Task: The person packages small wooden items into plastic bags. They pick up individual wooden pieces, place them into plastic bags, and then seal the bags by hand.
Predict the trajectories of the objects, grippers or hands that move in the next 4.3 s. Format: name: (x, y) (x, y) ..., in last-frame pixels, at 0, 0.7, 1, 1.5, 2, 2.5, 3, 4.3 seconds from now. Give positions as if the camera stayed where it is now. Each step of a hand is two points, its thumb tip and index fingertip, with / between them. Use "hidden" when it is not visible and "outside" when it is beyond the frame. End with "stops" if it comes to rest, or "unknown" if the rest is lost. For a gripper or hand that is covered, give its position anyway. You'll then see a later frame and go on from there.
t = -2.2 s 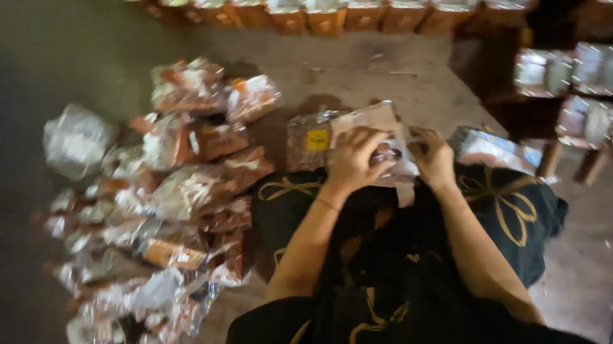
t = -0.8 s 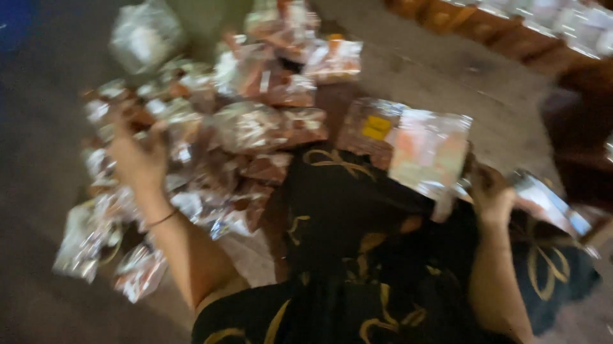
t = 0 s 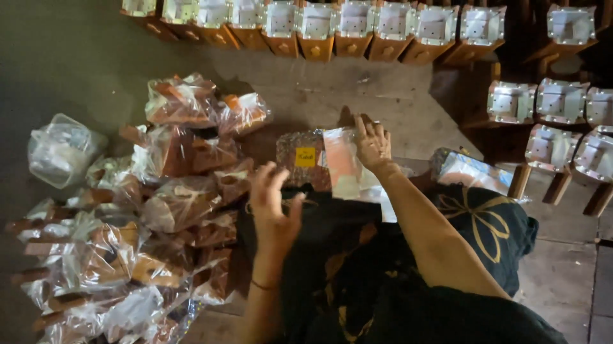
clear plastic bag: (356, 162) (386, 185) (388, 180) (430, 193) (473, 209) (413, 200) (382, 187) (382, 195)
left hand: (300, 193)/(286, 173) (381, 196)/(382, 162) (358, 218)/(355, 180) (378, 216)/(377, 190) (378, 189)/(367, 145) (359, 190)/(372, 193) (375, 196)/(376, 195) (334, 180)/(341, 168)
right hand: (356, 141)/(358, 116) (387, 180)/(387, 173) (423, 164)/(428, 160) (499, 179)/(498, 185) (542, 203)/(559, 174) (490, 170)/(484, 186) (402, 211)/(413, 205) (441, 182)/(434, 193)

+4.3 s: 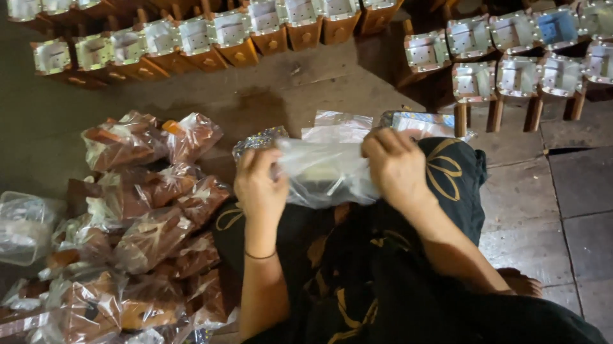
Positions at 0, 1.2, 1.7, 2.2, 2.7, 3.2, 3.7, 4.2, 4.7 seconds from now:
clear plastic bag: (324, 172) (309, 164) (275, 169) (239, 196) (233, 201) (254, 199) (240, 204) (244, 205) (243, 199)
wooden piece with handle and metal top: (473, 83) (479, 86) (355, 165) (305, 191) (283, 206) (309, 183) (291, 196) (289, 205) (296, 204)
left hand: (279, 172)/(278, 158) (301, 174)/(304, 170) (282, 190)/(275, 169) (260, 221)/(249, 202) (260, 222)/(244, 206) (257, 205)/(252, 202) (244, 204)/(251, 205) (246, 209)/(241, 202) (249, 200)/(255, 202)
right hand: (371, 143)/(369, 155) (465, 119)/(474, 126) (374, 192)/(372, 192) (326, 203)/(324, 203) (314, 193)/(301, 189) (335, 188)/(336, 183) (314, 197)/(309, 190) (316, 191)/(310, 187) (314, 212)/(317, 207)

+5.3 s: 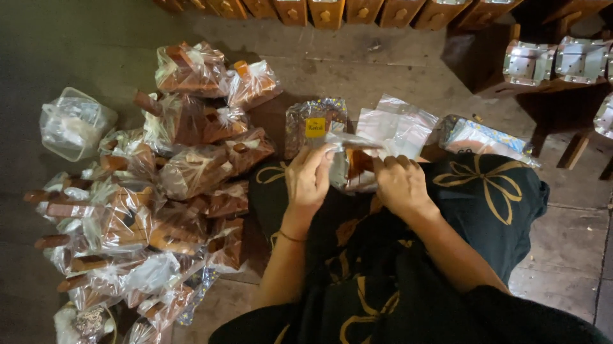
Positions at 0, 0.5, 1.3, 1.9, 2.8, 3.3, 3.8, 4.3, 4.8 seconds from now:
clear plastic bag: (351, 158) (358, 138) (358, 155) (382, 153) (388, 149) (395, 149) (391, 150) (387, 152) (383, 151)
wooden piece with handle and metal top: (356, 167) (360, 153) (366, 156) (384, 154) (389, 151) (395, 152) (391, 154) (388, 155) (384, 153)
left hand: (330, 155)/(334, 148) (367, 180)/(328, 157) (352, 156)/(339, 149) (356, 159)/(353, 164) (365, 128)/(366, 126) (385, 129)/(389, 111) (375, 139)/(373, 119) (373, 140)/(378, 124) (367, 131)/(364, 133)
right hand: (382, 171)/(377, 167) (384, 162)/(393, 168) (381, 160)/(383, 161) (409, 164)/(437, 158) (414, 141)/(411, 136) (385, 120)/(384, 124) (398, 124)/(396, 119) (386, 150)/(381, 134) (388, 146)/(391, 138)

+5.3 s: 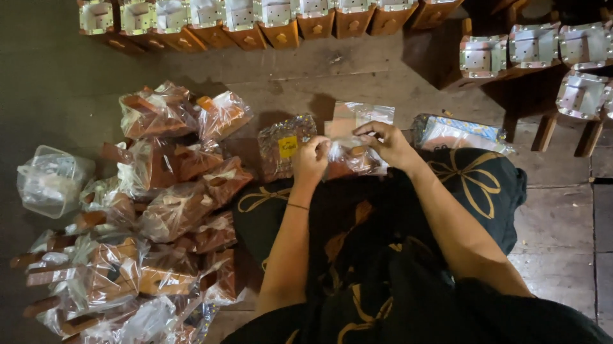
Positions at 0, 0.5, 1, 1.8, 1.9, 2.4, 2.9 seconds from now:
left hand: (329, 144)/(330, 143) (344, 149)/(333, 133) (331, 141)/(336, 138) (332, 151)/(327, 133) (334, 142)/(326, 130) (336, 156)/(341, 137) (318, 149)/(324, 147)
right hand: (358, 138)/(355, 132) (364, 132)/(359, 132) (352, 134)/(352, 131) (347, 144)/(341, 137) (352, 155)/(340, 153) (345, 159)/(340, 153) (363, 150)/(361, 151)

